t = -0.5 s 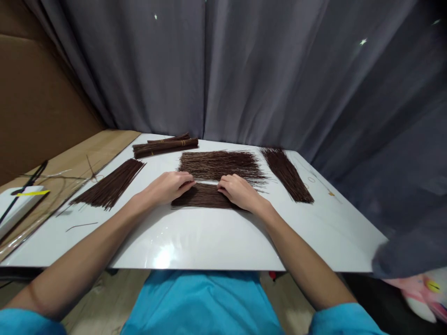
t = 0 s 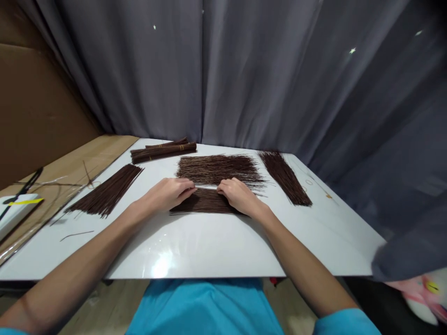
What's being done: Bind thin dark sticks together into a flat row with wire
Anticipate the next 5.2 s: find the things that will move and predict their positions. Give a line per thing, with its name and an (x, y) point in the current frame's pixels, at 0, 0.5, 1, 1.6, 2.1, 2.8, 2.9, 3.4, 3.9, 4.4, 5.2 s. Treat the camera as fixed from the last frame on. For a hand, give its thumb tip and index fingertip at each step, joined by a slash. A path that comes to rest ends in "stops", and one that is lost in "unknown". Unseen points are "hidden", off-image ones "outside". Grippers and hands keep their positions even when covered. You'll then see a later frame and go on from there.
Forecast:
thin wire: hidden hidden hidden (219, 188) (218, 211) (220, 217) (220, 218) (220, 220) stops
left hand: (195, 188)/(190, 194) (201, 190)/(199, 193) (198, 189)/(197, 191) (200, 183)/(200, 189) (200, 181)/(199, 186) (201, 184)/(199, 189) (202, 184)/(200, 188) (202, 188)/(201, 193) (204, 189)/(200, 198) stops
right hand: (222, 190)/(220, 194) (218, 191)/(220, 193) (222, 191)/(220, 195) (218, 182)/(216, 184) (203, 193)/(201, 193) (203, 192)/(203, 192) (202, 193)/(203, 193) (201, 195)/(202, 196) stops

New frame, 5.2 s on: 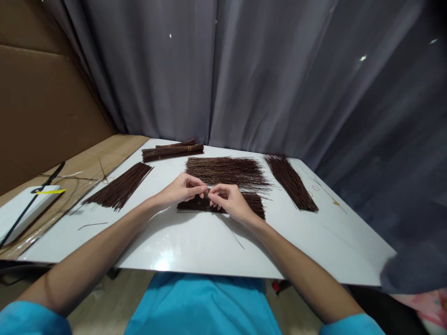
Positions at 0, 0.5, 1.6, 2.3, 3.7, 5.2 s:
thin dark brown stick: (199, 193) (198, 192) (206, 201) (208, 188) (212, 190) (211, 184)
left hand: (208, 188)/(204, 197) (207, 189)/(204, 197) (205, 207)/(199, 214) (207, 186)/(202, 197) unknown
right hand: (207, 195)/(209, 198) (207, 195)/(208, 198) (216, 194)/(213, 198) (214, 191)/(212, 194) (217, 189)/(216, 193) (214, 185)/(211, 184)

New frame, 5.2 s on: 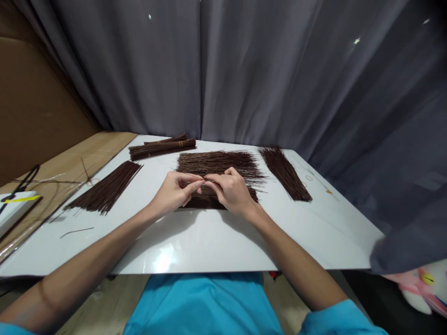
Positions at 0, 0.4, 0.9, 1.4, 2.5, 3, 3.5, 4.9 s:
left hand: (205, 182)/(205, 185) (206, 180)/(200, 191) (206, 190)/(196, 201) (204, 182)/(201, 187) (192, 192)/(195, 194) (203, 177)/(198, 187) (206, 181)/(201, 188) (205, 182)/(198, 190)
right hand: (206, 182)/(204, 180) (205, 186)/(205, 191) (210, 187)/(207, 192) (210, 186)/(213, 187) (206, 190)/(205, 194) (206, 189)/(204, 191) (205, 188)/(204, 195) (207, 189)/(208, 189)

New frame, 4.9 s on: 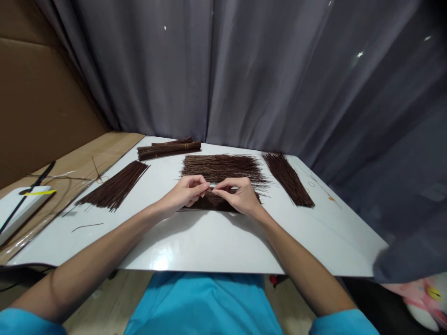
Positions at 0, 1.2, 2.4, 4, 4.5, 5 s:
thin dark brown stick: (211, 188) (212, 192) (211, 188) (221, 175) hidden hidden
left hand: (212, 184)/(204, 191) (210, 192)/(212, 196) (211, 190)/(210, 194) (181, 166)/(182, 166) unknown
right hand: (214, 190)/(214, 191) (219, 196)/(224, 194) (216, 193)/(211, 194) (226, 179)/(225, 183) (227, 176)/(221, 174) (230, 189)/(227, 194)

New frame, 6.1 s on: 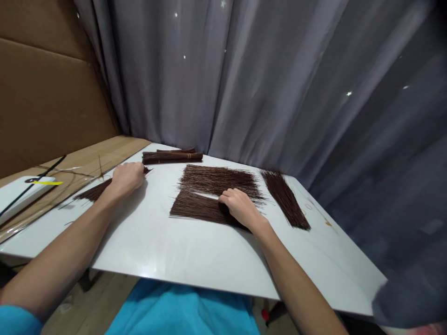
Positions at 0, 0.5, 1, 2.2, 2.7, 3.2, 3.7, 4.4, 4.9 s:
thin dark brown stick: hidden hidden (145, 171) (146, 181) (147, 182) (148, 182) (153, 181) (170, 190) (183, 194)
thin wire: hidden hidden hidden hidden hidden hidden (231, 196) (222, 211) (217, 225)
right hand: (229, 200)/(222, 204) (221, 200)/(219, 204) (223, 199)/(220, 201) (220, 199)/(219, 202) (217, 203)/(217, 205) (214, 200)/(214, 202) (225, 187)/(222, 189) (211, 189)/(207, 185) (200, 199)/(197, 192)

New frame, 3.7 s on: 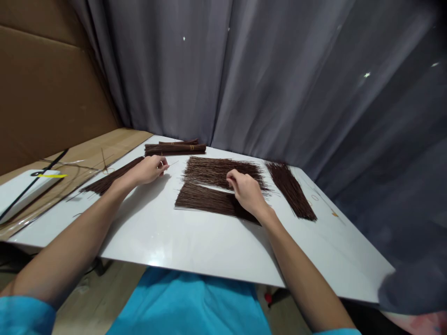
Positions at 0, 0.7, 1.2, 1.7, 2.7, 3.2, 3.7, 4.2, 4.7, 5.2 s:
thin dark brown stick: (156, 174) (175, 182) (188, 186) (186, 183) (191, 189) stops
thin wire: (236, 188) (228, 202) (223, 217) stops
left hand: (171, 167)/(166, 171) (193, 177)/(189, 181) (204, 180)/(200, 185) (201, 176)/(199, 179) (206, 185)/(202, 191) (205, 186)/(205, 190) (206, 187)/(206, 189) (207, 185)/(205, 190) (207, 184)/(204, 191) (205, 181)/(204, 187)
right hand: (230, 179)/(227, 181) (216, 181)/(212, 177) (205, 191)/(202, 184) (206, 192)/(204, 192) (206, 194)/(205, 192) (206, 192)/(206, 192) stops

